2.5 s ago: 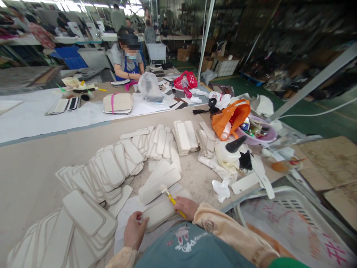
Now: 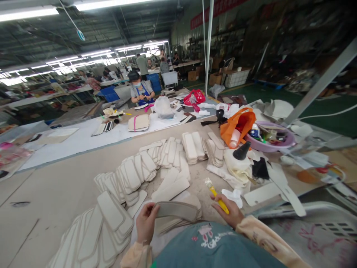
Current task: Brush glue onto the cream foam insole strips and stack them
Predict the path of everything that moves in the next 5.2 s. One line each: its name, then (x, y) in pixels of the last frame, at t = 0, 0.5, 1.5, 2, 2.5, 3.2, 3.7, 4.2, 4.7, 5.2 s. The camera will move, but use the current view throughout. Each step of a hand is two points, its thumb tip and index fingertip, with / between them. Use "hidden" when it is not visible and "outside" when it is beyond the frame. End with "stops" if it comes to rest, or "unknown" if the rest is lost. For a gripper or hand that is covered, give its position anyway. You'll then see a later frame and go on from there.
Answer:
yellow-handled glue brush: (218, 197) (199, 189) (206, 188) (207, 181) (218, 189) (234, 196) (243, 199) (252, 168) (245, 163) (246, 152)
cream foam strip with tan backing: (176, 210) (182, 205) (194, 199) (189, 186) (190, 181) (206, 189) (215, 190) (235, 192) (234, 193) (242, 200)
left hand: (158, 206)/(156, 206) (167, 191)/(162, 193) (177, 205)/(174, 194) (181, 174)/(182, 170) (177, 163)/(175, 161) (190, 167)/(189, 166) (202, 171)/(197, 164) (232, 180)/(221, 167) (234, 184)/(224, 173) (245, 201)/(243, 193)
right hand: (215, 206)/(216, 203) (194, 207)/(200, 197) (201, 200)/(207, 193) (200, 192)/(208, 186) (209, 195)/(218, 193) (227, 200)/(232, 198) (236, 202)/(240, 199) (246, 183)/(251, 175) (236, 167)/(245, 167) (238, 159)/(245, 158)

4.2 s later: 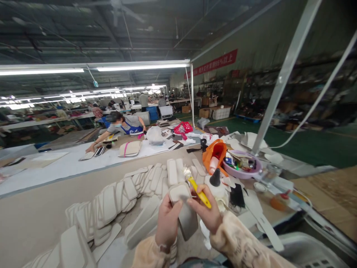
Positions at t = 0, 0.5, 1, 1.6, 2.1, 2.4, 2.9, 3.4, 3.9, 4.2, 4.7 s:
yellow-handled glue brush: (197, 189) (196, 185) (199, 177) (197, 173) (201, 171) (200, 172) (198, 172) (187, 188) (172, 179) (164, 177) (144, 185)
cream foam strip with tan backing: (185, 211) (186, 213) (193, 219) (195, 214) (195, 210) (195, 212) (192, 211) (178, 218) (164, 223) (158, 219) (133, 225)
left hand: (183, 200)/(180, 189) (185, 204)/(183, 195) (192, 219)/(197, 214) (196, 220)/(199, 221) (197, 239)/(199, 228) (197, 250)/(198, 228) (197, 242)/(201, 241) (178, 216)/(185, 215) (166, 224)/(175, 223) (158, 245)/(169, 235) outside/(141, 248)
right hand: (190, 201)/(199, 195) (188, 189)/(197, 189) (191, 182)/(199, 182) (191, 179)/(198, 178) (194, 176)/(201, 175) (193, 177)/(202, 176) (192, 176)/(201, 175) (176, 196)/(186, 189) (165, 186)/(175, 181) (156, 183)/(167, 178) (135, 191)/(147, 185)

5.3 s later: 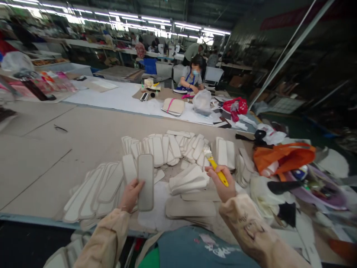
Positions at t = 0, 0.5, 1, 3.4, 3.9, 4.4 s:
yellow-handled glue brush: (216, 168) (240, 208) (263, 248) (288, 220) (288, 221) (289, 223)
cream foam strip with tan backing: (146, 182) (133, 183) stops
left hand: (144, 181)/(146, 179) (178, 196)/(180, 193) (196, 197)/(192, 197) unknown

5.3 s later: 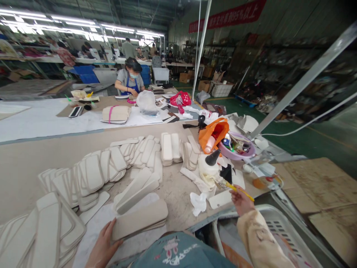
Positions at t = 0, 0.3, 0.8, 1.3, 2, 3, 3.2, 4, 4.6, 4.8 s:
yellow-handled glue brush: (235, 189) (217, 197) (144, 217) (123, 224) (151, 212) (129, 230) (141, 224) (166, 210) (174, 201) (175, 196)
left hand: (119, 238)/(115, 220) (118, 240)/(118, 219) (117, 244)/(117, 219) (116, 246)/(117, 222) (117, 243)/(117, 222) (115, 245)/(117, 223) (116, 244)/(116, 223) (115, 242)/(116, 223) (114, 219)/(117, 212) (121, 209)/(126, 204)
right hand: (236, 189)/(232, 188) (223, 199)/(221, 197) (145, 214)/(147, 215) (120, 225)/(122, 225) (149, 211)/(150, 211) (127, 229)/(127, 230) (139, 225)/(140, 225) (165, 209)/(166, 210) (181, 200)/(180, 201) (184, 202)/(183, 201)

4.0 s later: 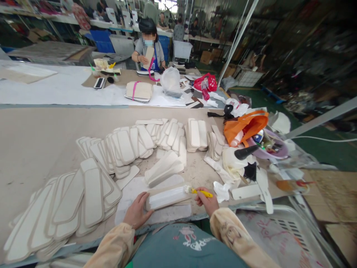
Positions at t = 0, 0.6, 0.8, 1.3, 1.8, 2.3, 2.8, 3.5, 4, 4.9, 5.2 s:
yellow-handled glue brush: (199, 192) (213, 187) (220, 183) (232, 192) (233, 190) (229, 194) (229, 193) (230, 194) (217, 182) (219, 167) (215, 168)
cream foam insole strip: (166, 172) (166, 172) (166, 172) (167, 175) (167, 173) (165, 172) (166, 168) (166, 166) (185, 189) (185, 163) (191, 162)
cream foam insole strip: hidden hidden hidden hidden hidden hidden hidden hidden (181, 182) (178, 164) (184, 172)
left hand: (150, 209)/(149, 194) (149, 190)/(150, 185) (154, 183)/(157, 180) (154, 180)/(153, 182) (153, 178)/(152, 180) (149, 178)/(148, 179) (147, 174)/(148, 174) (148, 169)/(149, 171) (167, 187)/(166, 191) (164, 168)/(166, 158) (181, 171)/(183, 153)
right hand: (198, 191)/(197, 192) (222, 188)/(218, 188) (232, 191)/(228, 189) (240, 204)/(236, 199) (236, 200)/(233, 194) (232, 199)/(228, 193) (231, 198)/(227, 193) (231, 198)/(227, 192) (212, 183)/(215, 180) (210, 169)/(217, 170) (207, 172)/(215, 171)

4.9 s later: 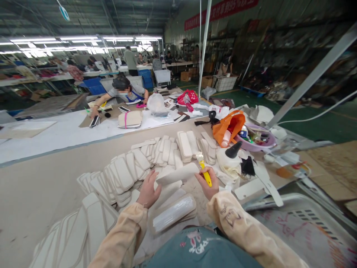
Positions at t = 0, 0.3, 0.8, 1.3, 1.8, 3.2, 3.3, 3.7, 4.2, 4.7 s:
yellow-handled glue brush: (205, 170) (198, 172) (205, 183) (205, 189) (199, 199) (195, 199) (191, 203) (190, 206) (196, 195) (196, 191)
cream foam insole strip: (177, 175) (181, 173) (185, 185) (179, 209) (174, 214) (172, 212) (171, 214) (170, 214) (173, 212) (172, 210)
cream foam insole strip: (176, 178) (184, 184) (187, 183) stops
left hand: (159, 184)/(159, 174) (175, 183)/(173, 166) (167, 200)/(159, 179) (167, 214)/(165, 216) (156, 226)/(153, 218) (152, 222)/(152, 219) (152, 221)/(152, 218) (153, 220)/(152, 218) (154, 219)/(152, 218) (155, 218)/(154, 211)
right hand: (197, 175)/(204, 174) (192, 178)/(199, 175) (199, 187)/(206, 183) (199, 196)/(205, 191) (194, 203)/(198, 203) (193, 205)/(192, 204) (191, 208)/(188, 208) (191, 209)/(188, 211) (193, 202)/(194, 198) (191, 200)/(194, 195)

